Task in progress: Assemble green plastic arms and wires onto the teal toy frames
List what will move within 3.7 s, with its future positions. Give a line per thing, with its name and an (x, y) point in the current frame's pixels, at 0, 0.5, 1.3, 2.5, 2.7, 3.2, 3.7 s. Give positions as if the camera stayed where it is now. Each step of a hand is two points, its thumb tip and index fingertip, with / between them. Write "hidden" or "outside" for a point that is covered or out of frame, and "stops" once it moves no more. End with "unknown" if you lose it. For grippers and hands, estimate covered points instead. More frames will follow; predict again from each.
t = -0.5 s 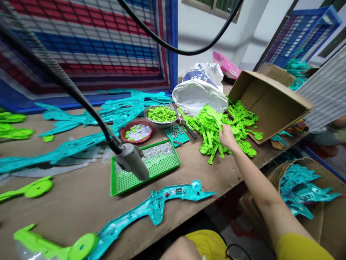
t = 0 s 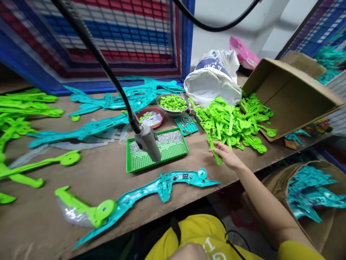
teal toy bow frame with green limb: (164, 184) (164, 184) (161, 184) (157, 183) (154, 182) stops
green plastic arm with round end: (212, 144) (214, 156) (200, 166) (209, 164) (210, 166) (207, 165) (203, 167)
right hand: (213, 149)/(210, 144) (225, 162)/(221, 163) (210, 173)/(212, 176) (218, 169)/(213, 164) (219, 169)/(213, 163) (215, 166)/(210, 164) (210, 166)/(203, 165)

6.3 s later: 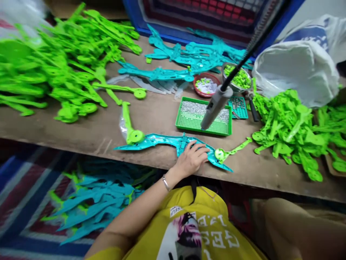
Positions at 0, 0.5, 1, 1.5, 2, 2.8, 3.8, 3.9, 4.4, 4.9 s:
teal toy bow frame with green limb: (182, 143) (184, 144) (187, 143) (187, 143) (183, 138) (179, 138) (178, 138) (177, 138) (177, 138) (174, 139)
green plastic arm with round end: (235, 150) (235, 150) (235, 150) (235, 150) (235, 150) (235, 150) (226, 151) stops
thin red and blue wires: (208, 190) (208, 190) (208, 190) (208, 185) (233, 131) (230, 155) (218, 140) (217, 140) (220, 143) (225, 143)
left hand: (208, 159)/(207, 159) (206, 158)/(206, 160) (194, 163)/(199, 159) (199, 171)/(198, 171) (182, 154)/(191, 151) (233, 161)/(225, 165) (214, 159)/(219, 157) (213, 160)/(219, 158) (218, 165)/(222, 157) (215, 164)/(221, 157)

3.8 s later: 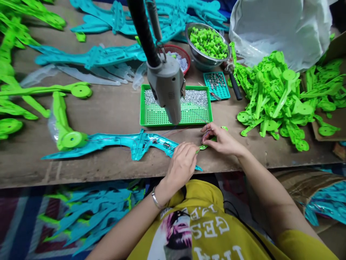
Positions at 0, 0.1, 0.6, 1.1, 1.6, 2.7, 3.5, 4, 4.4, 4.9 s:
thin red and blue wires: (195, 133) (194, 133) (199, 136) (204, 135) (205, 131) stops
left hand: (195, 154)/(200, 151) (195, 156)/(200, 152) (202, 160)/(205, 150) (198, 158)/(205, 149) (199, 158)/(206, 149) (200, 158)/(206, 150) (197, 157)/(207, 146) (200, 158)/(207, 151) (204, 158)/(207, 153) (205, 158)/(212, 151)
right hand: (204, 142)/(203, 134) (203, 144)/(202, 136) (203, 144)/(202, 138) (208, 144)/(209, 131) (212, 136)/(215, 133) (211, 145)/(215, 142) (212, 144)/(211, 147) (219, 142)/(217, 143) (220, 139)/(217, 140) (219, 138)/(215, 139)

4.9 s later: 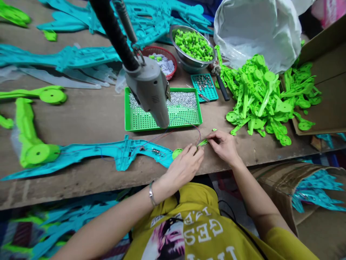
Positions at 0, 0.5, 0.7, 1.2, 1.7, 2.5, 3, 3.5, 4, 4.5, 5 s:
green plastic arm with round end: (201, 144) (201, 143) (202, 142) (203, 143) (200, 144) (201, 143) (201, 143) (201, 145) (198, 149) stops
thin red and blue wires: (198, 133) (198, 133) (199, 133) (199, 133) (198, 133) (199, 133) (198, 134) (199, 131) (182, 140) (174, 141) (166, 140)
left hand: (197, 160)/(203, 152) (200, 156)/(203, 150) (200, 156)/(203, 150) (201, 155)/(203, 149) (201, 156)/(203, 149) (201, 155)/(203, 148) (200, 156)/(203, 148) (196, 147)/(200, 143) (189, 159)/(189, 160) (180, 165)/(184, 161) (175, 157)/(174, 161)
right hand: (210, 139)/(206, 140) (213, 142)/(209, 138) (215, 143)/(213, 139) (212, 140)/(210, 140) (211, 139)/(208, 139) (211, 140)/(213, 137) (211, 145)/(206, 141) (205, 148)/(203, 148) (201, 147)/(197, 149) (192, 149)/(193, 149) (193, 148)/(189, 151)

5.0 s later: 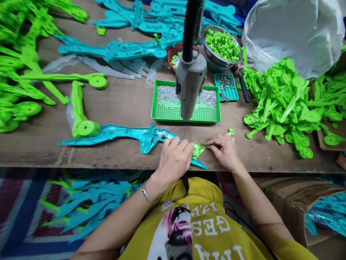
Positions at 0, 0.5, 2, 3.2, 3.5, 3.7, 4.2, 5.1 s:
thin red and blue wires: (184, 132) (182, 133) (183, 131) (175, 130) (173, 129) (168, 128) (175, 140) (172, 145)
left hand: (192, 148)/(190, 153) (192, 147)/(190, 152) (196, 145)/(193, 150) (185, 143)/(183, 149) (184, 144)/(182, 148) (179, 144)/(179, 147) (176, 140)/(173, 143) (167, 147)/(167, 144)
right hand: (208, 143)/(204, 146) (211, 145)/(199, 149) (209, 146)/(197, 149) (207, 148)/(196, 149) (193, 153)/(190, 153) (193, 152)/(186, 147) stops

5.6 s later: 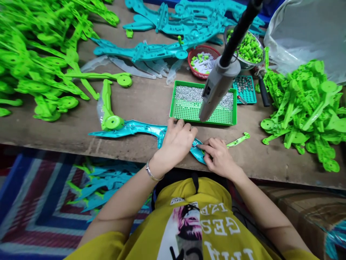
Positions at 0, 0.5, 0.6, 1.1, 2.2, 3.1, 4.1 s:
left hand: (191, 135)/(192, 136) (193, 138)/(191, 139) (193, 138)/(191, 140) (193, 142)/(193, 141) (200, 144)/(201, 145) (194, 144)/(196, 145) (191, 147)/(190, 148)
right hand: (206, 153)/(197, 147) (205, 153)/(196, 148) (206, 153)/(196, 148) (206, 153)/(196, 148) (206, 153)/(203, 157) (206, 152)/(197, 150) (198, 148)/(197, 150)

